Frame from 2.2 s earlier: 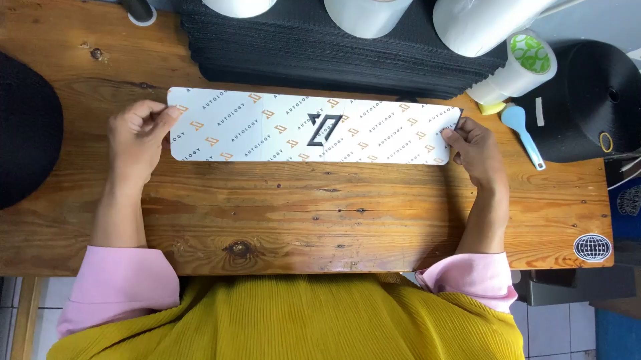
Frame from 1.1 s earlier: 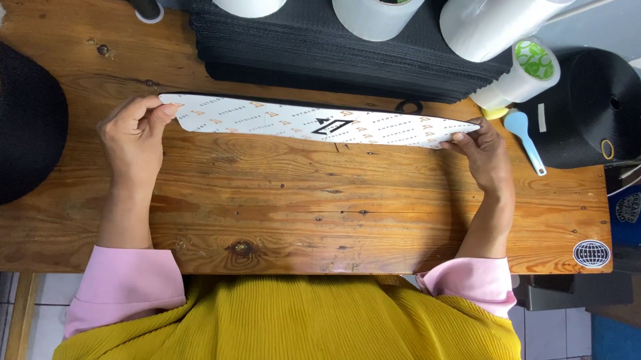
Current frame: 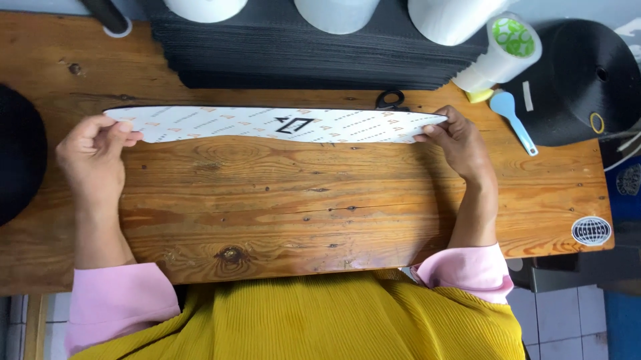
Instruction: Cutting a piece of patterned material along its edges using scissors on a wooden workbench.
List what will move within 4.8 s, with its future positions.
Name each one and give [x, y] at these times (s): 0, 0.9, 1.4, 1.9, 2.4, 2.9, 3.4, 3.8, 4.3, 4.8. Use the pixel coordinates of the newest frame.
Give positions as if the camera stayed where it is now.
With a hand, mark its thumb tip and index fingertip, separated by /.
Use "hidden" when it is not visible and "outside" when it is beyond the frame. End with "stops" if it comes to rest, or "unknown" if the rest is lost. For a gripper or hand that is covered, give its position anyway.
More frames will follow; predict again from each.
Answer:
white patterned strip with black backing: [282, 124] [312, 123] stops
left hand: [126, 120]/[120, 124] [168, 131]/[164, 130] [173, 131]/[167, 131] [167, 134]/[162, 131] [162, 128]/[159, 135] [162, 127]/[160, 132] stops
right hand: [427, 125]/[432, 124] [445, 114]/[443, 110] [445, 115]/[443, 111] [448, 115]/[447, 108] [441, 117]/[439, 114] [443, 116]/[440, 114] [443, 115]/[441, 116] [447, 113]/[446, 116] [449, 113]/[448, 120] [448, 112]/[444, 115]

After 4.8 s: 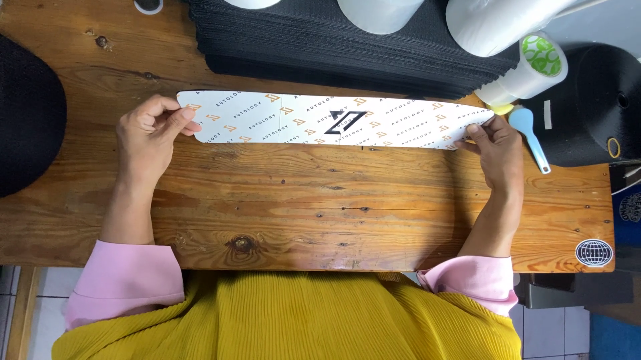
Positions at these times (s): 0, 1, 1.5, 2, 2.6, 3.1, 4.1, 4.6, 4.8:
left hand: [192, 109]/[187, 118] [192, 107]/[185, 115] [197, 114]/[189, 117] stops

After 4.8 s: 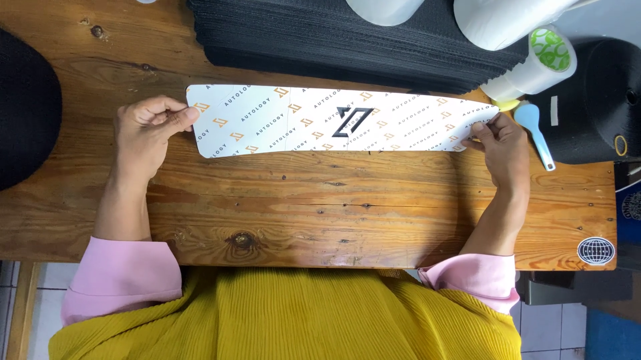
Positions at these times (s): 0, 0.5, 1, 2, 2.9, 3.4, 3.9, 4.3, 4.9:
white patterned strip with black backing: [344, 121] [343, 120] [344, 116] [282, 152] [280, 153] [280, 148] [286, 151] [280, 153] [279, 155]
left hand: [197, 111]/[195, 113] [196, 108]/[196, 112] [193, 105]/[194, 105] [125, 152]/[122, 153] [123, 153]/[120, 151] [120, 152]/[117, 149] [128, 153]/[124, 152] [124, 152]/[120, 152] [122, 154]/[119, 152]
right hand: [477, 123]/[473, 121] [477, 123]/[473, 121] [482, 118]/[479, 114] [421, 142]/[435, 157] [421, 145]/[434, 156] [427, 138]/[446, 152] [428, 138]/[448, 153] [422, 145]/[438, 158] [420, 145]/[434, 157]

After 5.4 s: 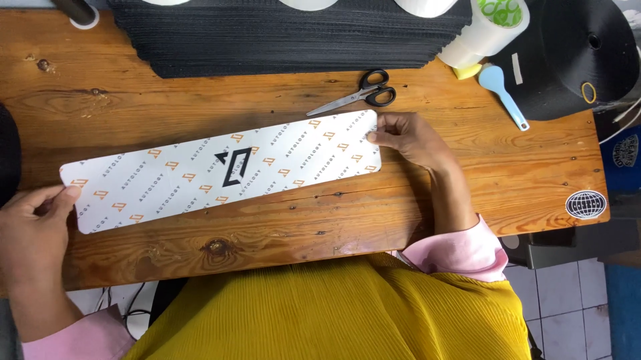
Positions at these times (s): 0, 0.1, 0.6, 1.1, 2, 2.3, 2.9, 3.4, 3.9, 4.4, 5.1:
white patterned strip with black backing: [227, 168] [223, 170] [198, 195] [179, 204] [181, 198] [180, 199] [179, 198] [176, 198] stops
black-handled scissors: [360, 95] [360, 95] [360, 95] [360, 95] [360, 95] [357, 93] [358, 100] [341, 125] [340, 147] [334, 151] [327, 146]
left hand: [73, 192]/[69, 188] [66, 192]/[61, 190] [291, 143]/[291, 104] [303, 137]/[278, 145] [301, 137]/[272, 143] [302, 133]/[273, 140] [301, 134]/[273, 142] [290, 128]/[268, 137] stops
right hand: [366, 136]/[383, 143] [362, 138]/[375, 145] [339, 152]/[341, 150] [310, 141]/[318, 144] [324, 146]/[330, 156] [366, 99]/[363, 91] [376, 118]/[382, 102] [345, 146]/[346, 135] [335, 162]/[345, 154] [330, 168]/[343, 161] [327, 175]/[345, 156]

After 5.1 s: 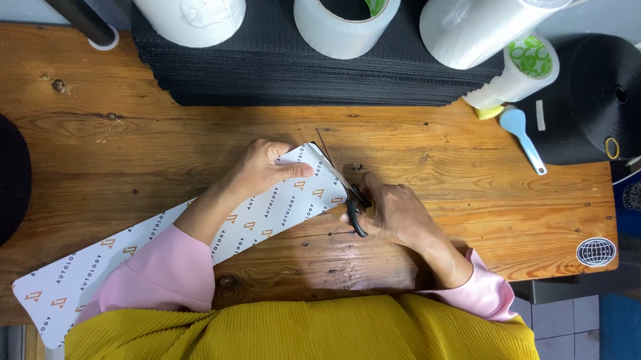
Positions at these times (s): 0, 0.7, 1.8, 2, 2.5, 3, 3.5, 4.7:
left hand: [307, 170]/[284, 177] [315, 172]/[292, 179] [316, 176]/[290, 181] [315, 177]/[293, 181] [318, 177]/[301, 181] [318, 178]/[297, 182] [315, 178]/[300, 181] [316, 181]/[309, 178]

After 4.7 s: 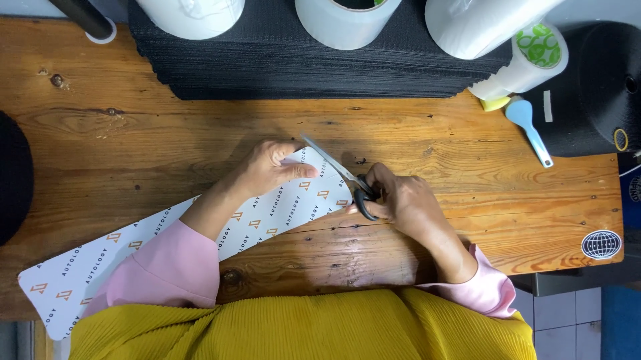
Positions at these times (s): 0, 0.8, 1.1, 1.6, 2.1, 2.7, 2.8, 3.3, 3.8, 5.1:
left hand: [319, 176]/[312, 172] [328, 176]/[289, 181] [318, 173]/[288, 177] [320, 172]/[290, 177] [320, 173]/[295, 178] [321, 174]/[297, 180] [320, 170]/[297, 177] [321, 170]/[293, 175] [322, 171]/[296, 176] [319, 173]/[298, 181]
right hand: [354, 206]/[369, 187] [364, 205]/[372, 179] [359, 209]/[369, 181] [358, 206]/[370, 179] [358, 202]/[370, 177] [359, 201]/[374, 175] [357, 203]/[374, 178] [358, 203]/[379, 178] [358, 202]/[379, 177] [368, 195]/[388, 173]

